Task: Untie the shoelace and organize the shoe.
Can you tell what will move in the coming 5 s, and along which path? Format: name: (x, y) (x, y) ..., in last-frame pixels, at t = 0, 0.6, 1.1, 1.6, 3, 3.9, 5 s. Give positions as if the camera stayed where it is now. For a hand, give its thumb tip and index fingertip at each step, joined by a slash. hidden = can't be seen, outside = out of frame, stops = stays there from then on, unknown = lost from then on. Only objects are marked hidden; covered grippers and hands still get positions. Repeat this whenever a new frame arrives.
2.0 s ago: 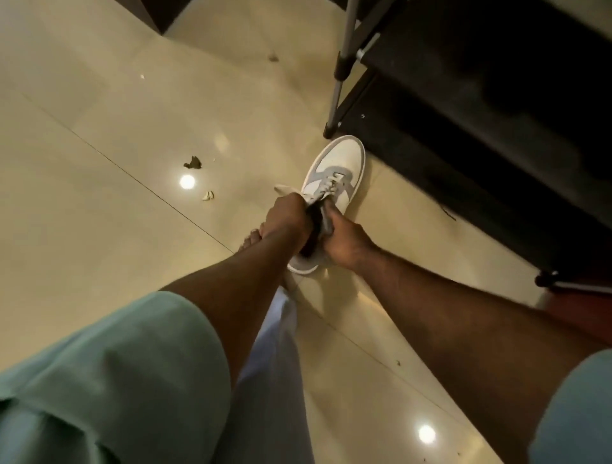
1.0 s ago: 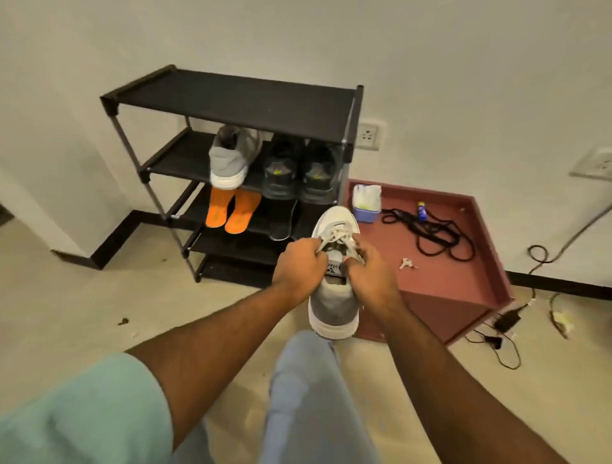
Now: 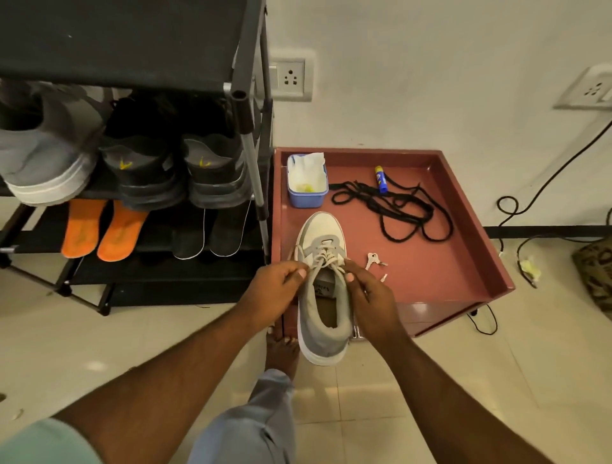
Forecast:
left hand: (305, 272)/(313, 265) (289, 267)/(296, 247) (289, 261)/(294, 271) (279, 247)/(265, 265) (326, 283)/(327, 254) (323, 260)/(312, 264) (324, 229)/(326, 232)
right hand: (347, 275)/(339, 260) (368, 274)/(363, 250) (366, 271)/(364, 272) (372, 258)/(394, 271) (342, 273)/(334, 274) (345, 299)/(345, 284) (344, 234)/(341, 247)

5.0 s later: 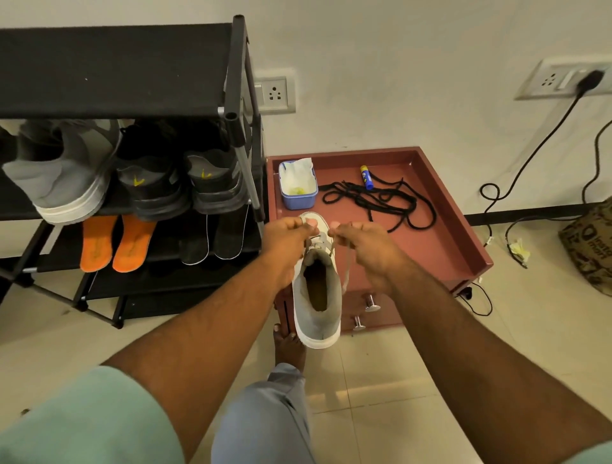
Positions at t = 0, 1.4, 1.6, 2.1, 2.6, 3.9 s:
white and grey sneaker: (317, 279) (305, 299) (303, 293) (308, 270) (312, 274) (309, 267)
left hand: (313, 223)/(316, 225) (318, 104)/(325, 108) (271, 111)/(271, 87) (313, 209)/(318, 223) (321, 212)/(342, 213) (325, 290)/(320, 284)
right hand: (330, 225)/(329, 237) (300, 173)/(293, 179) (310, 154)/(307, 167) (298, 169)/(295, 188) (308, 123)/(299, 137) (332, 271)/(320, 273)

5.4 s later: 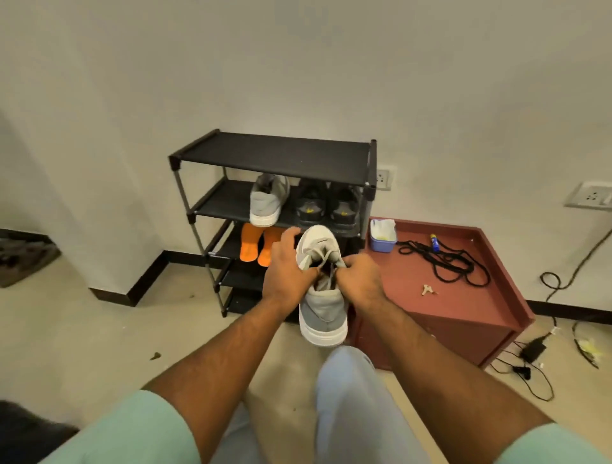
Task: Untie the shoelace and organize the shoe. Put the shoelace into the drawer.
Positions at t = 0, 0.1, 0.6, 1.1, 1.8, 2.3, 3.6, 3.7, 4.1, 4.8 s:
white and grey sneaker: (321, 284) (299, 281) (222, 231) (232, 199) (228, 192) (232, 196) stops
black shoelace: (441, 261) (441, 261) (441, 261) (441, 261) (441, 261) (441, 261) (434, 257) (428, 255) (427, 247) (352, 255)
left hand: (322, 269)/(303, 234) (296, 264)/(278, 246) (206, 212)/(212, 208) (214, 190)/(221, 193) (240, 216)/(223, 199) (371, 262)/(369, 241) (404, 288)/(403, 274) (407, 277)/(407, 250) (416, 265)/(426, 242) (350, 226)/(348, 228)
right hand: (339, 273)/(334, 278) (313, 268)/(308, 274) (232, 211)/(227, 215) (234, 182)/(238, 186) (248, 209)/(246, 215) (379, 248)/(372, 253) (433, 274)/(429, 271) (420, 268)/(416, 266) (419, 252)/(417, 251) (366, 228)/(365, 224)

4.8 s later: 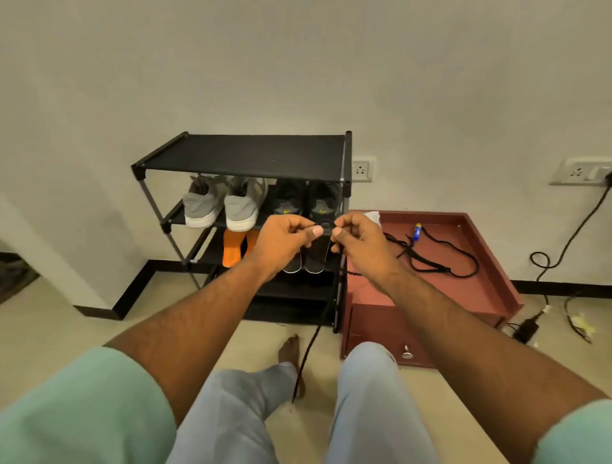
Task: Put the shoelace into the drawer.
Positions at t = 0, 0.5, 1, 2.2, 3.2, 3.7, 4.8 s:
black shoelace: (327, 258) (291, 257) (310, 260) (303, 244) (293, 225) (295, 236) (325, 235)
left hand: (319, 230)/(318, 232) (285, 247)/(291, 244) (310, 239)/(316, 242) (295, 231)/(301, 234) (286, 245)/(289, 248) (290, 258)/(294, 261) (287, 261)/(290, 243)
right hand: (336, 230)/(334, 226) (268, 231)/(263, 222) (302, 198)/(300, 192) (304, 220)/(303, 219) (329, 141)/(322, 139) (332, 147)/(324, 147) (407, 187)/(405, 181)

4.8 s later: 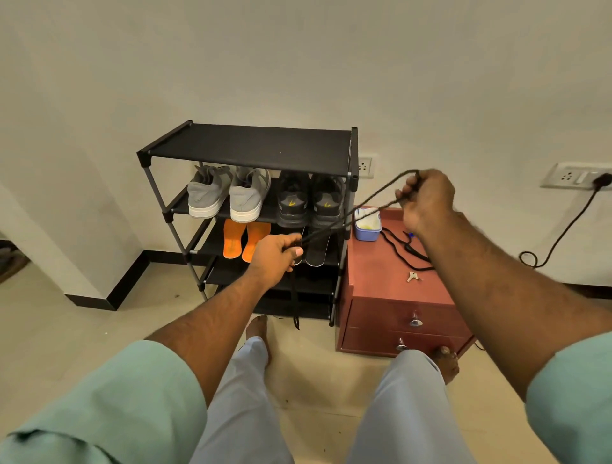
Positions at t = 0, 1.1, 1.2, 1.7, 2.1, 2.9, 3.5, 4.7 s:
black shoelace: (335, 227) (334, 251) (338, 249) (319, 253) (314, 247) (333, 265) (331, 253) (336, 278)
left hand: (297, 250)/(300, 233) (327, 239)/(327, 235) (334, 234)/(335, 230) (313, 179)/(318, 162) (292, 180)/(301, 178) (313, 248)/(333, 250) (304, 244)/(315, 257) (327, 257)/(328, 252)
right hand: (418, 182)/(418, 175) (332, 256)/(330, 267) (327, 262)/(322, 256) (301, 275)/(294, 288) (305, 274)/(318, 289) (318, 236)/(332, 256) (333, 231)/(329, 242) (325, 277)/(324, 284)

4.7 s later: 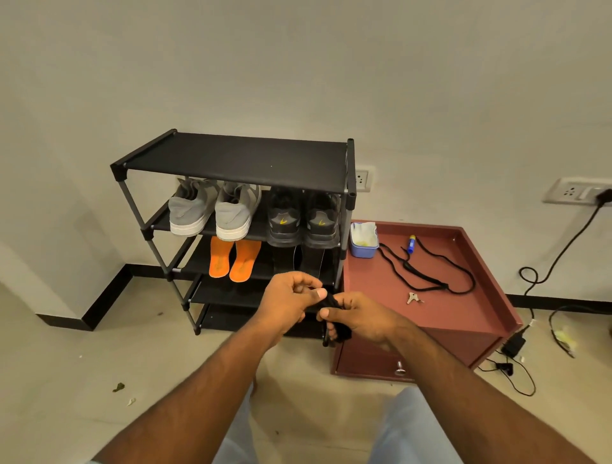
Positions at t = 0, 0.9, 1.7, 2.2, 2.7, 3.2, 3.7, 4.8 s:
black shoelace: (332, 311) (375, 287) (378, 293) (378, 289) stops
black shoelace: (428, 276) (428, 276) (428, 276) (433, 274) (433, 256) (366, 333) (317, 375) (356, 354)
left hand: (323, 289)/(323, 283) (372, 288)/(374, 285) (375, 295)/(377, 278) (381, 297)/(376, 260) (376, 298)/(370, 267) (363, 345)/(368, 330) (317, 356)/(322, 354) (282, 369)/(276, 373)
right hand: (320, 313)/(318, 320) (379, 293)/(376, 293) (376, 304)/(370, 275) (399, 276)/(404, 267) (447, 249)/(443, 249) (376, 314)/(376, 315) (325, 354)/(323, 344) (375, 314)/(369, 314)

